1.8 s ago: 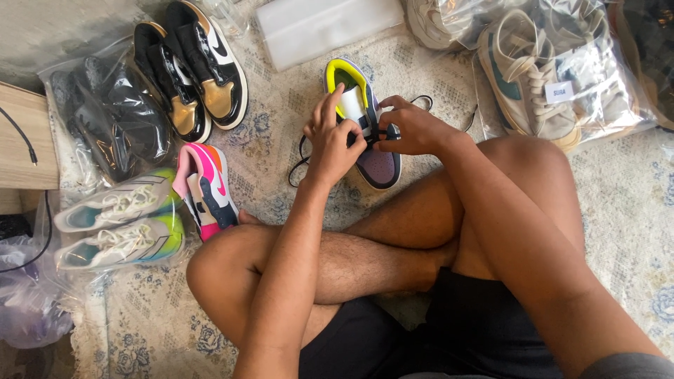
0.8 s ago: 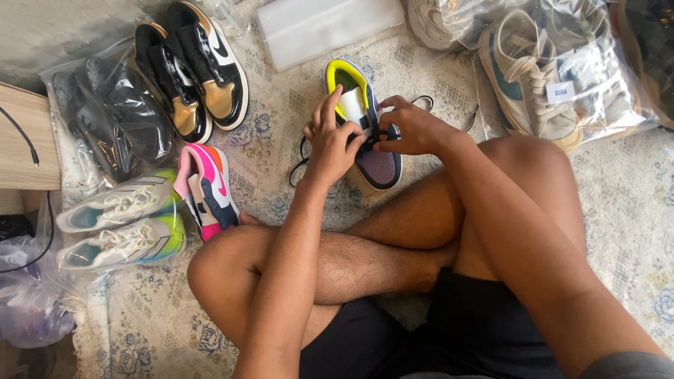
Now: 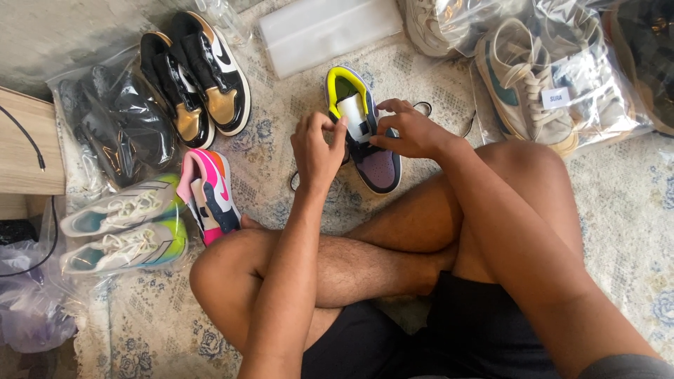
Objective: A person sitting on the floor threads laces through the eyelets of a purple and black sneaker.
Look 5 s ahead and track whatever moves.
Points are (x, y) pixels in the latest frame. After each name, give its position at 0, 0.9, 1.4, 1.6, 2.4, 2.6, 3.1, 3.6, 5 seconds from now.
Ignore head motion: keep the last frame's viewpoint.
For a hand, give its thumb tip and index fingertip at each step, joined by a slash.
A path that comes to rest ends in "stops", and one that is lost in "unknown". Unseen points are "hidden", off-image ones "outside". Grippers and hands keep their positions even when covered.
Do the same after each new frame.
black shoelace: (365, 146) (371, 144) (369, 143) (370, 146) (365, 146) (363, 146) (361, 150) (339, 131) (358, 141)
left hand: (347, 120)/(331, 131) (355, 152)/(346, 143) (357, 144)/(346, 141) (356, 149)/(348, 142) (341, 150)/(345, 154) (326, 157)/(331, 163) (341, 161)/(317, 158) (363, 134)/(364, 137) (311, 117)/(319, 117)
right hand: (374, 142)/(383, 139) (384, 104)/(390, 118) (378, 135)/(387, 121) (383, 140)/(394, 138) (386, 133)/(387, 135) (390, 124)/(393, 133) (388, 102)/(400, 130) (178, 89)/(180, 74) (412, 160)/(410, 152)

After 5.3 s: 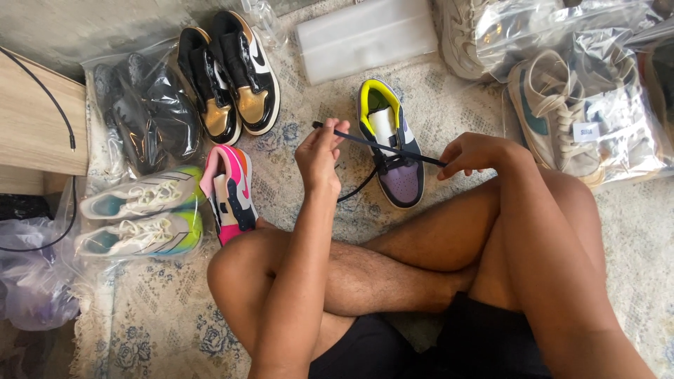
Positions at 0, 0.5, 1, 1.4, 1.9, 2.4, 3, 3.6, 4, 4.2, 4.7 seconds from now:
left hand: (328, 122)/(334, 123) (285, 116)/(292, 115) (313, 118)/(311, 120) (331, 120)/(323, 128) (366, 139)/(365, 142) (384, 146)/(373, 139) (368, 147)/(370, 147) (368, 151)/(369, 151) stops
right hand: (443, 180)/(447, 168) (457, 176)/(466, 168) (463, 180)/(470, 170) (457, 175)/(462, 162) (390, 150)/(381, 131) (389, 149)/(384, 145) (390, 149)/(386, 145) stops

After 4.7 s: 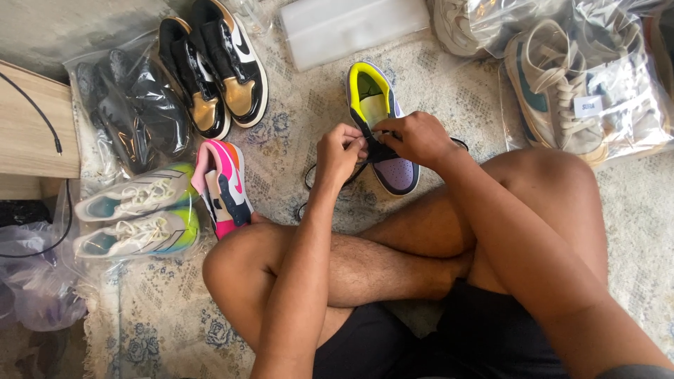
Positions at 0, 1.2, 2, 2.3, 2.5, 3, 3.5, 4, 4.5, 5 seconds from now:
black shoelace: (377, 149) (383, 150) (387, 151) (388, 151) (389, 150) (395, 142) (382, 147) (373, 144) (389, 143) (391, 142)
left hand: (361, 142)/(361, 138) (366, 131)/(359, 136) (371, 130)/(358, 136) (372, 130)/(358, 136) (373, 130)/(357, 136) (372, 131)/(355, 136) (347, 112)/(333, 118) (306, 115)/(293, 113) (378, 144)/(371, 137) (374, 140)/(364, 140)
right hand: (385, 137)/(379, 129) (397, 138)/(389, 134) (397, 136)/(403, 123) (397, 136)/(403, 134) (401, 134)/(407, 134) (439, 133)/(445, 132) (405, 142)/(406, 138) (408, 138)/(406, 137) stops

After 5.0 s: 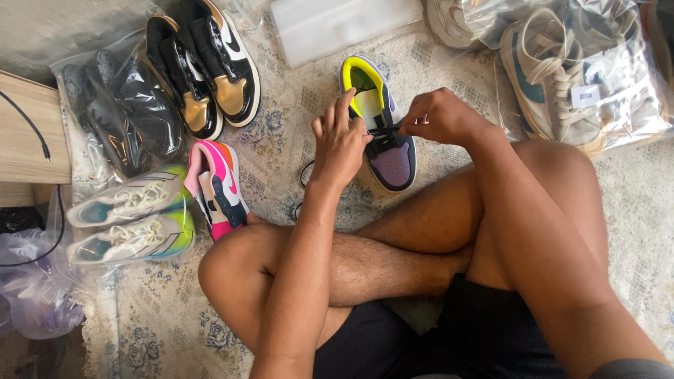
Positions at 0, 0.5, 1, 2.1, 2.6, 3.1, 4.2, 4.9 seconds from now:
right hand: (407, 131)/(401, 128) (441, 126)/(445, 122) (439, 114)/(448, 102) (405, 124)/(407, 111) (404, 134)/(407, 130) (441, 128)/(447, 127) (429, 124)/(430, 125) (379, 132)/(380, 129)

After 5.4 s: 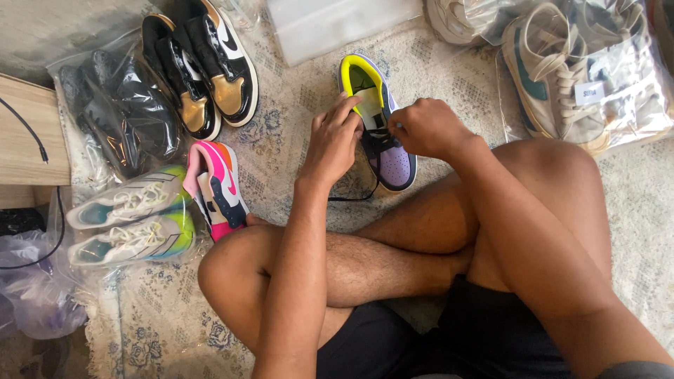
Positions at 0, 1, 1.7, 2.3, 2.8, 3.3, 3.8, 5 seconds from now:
black shoelace: (379, 141) (377, 141) (378, 141) (375, 139) (352, 117) (351, 132) (358, 136) (380, 133)
left hand: (359, 133)/(358, 132) (355, 140)/(370, 118) (358, 140)/(371, 122) (377, 148)/(371, 130) (278, 94)/(290, 71) (323, 108)/(317, 99) (363, 125)/(347, 130) (376, 140)/(382, 131)
right hand: (396, 129)/(401, 132) (383, 131)/(388, 128) (392, 127)/(399, 122) (377, 128)/(395, 127) (440, 54)/(418, 78) (378, 143)/(401, 149) (382, 154)/(396, 155) (417, 124)/(413, 123)

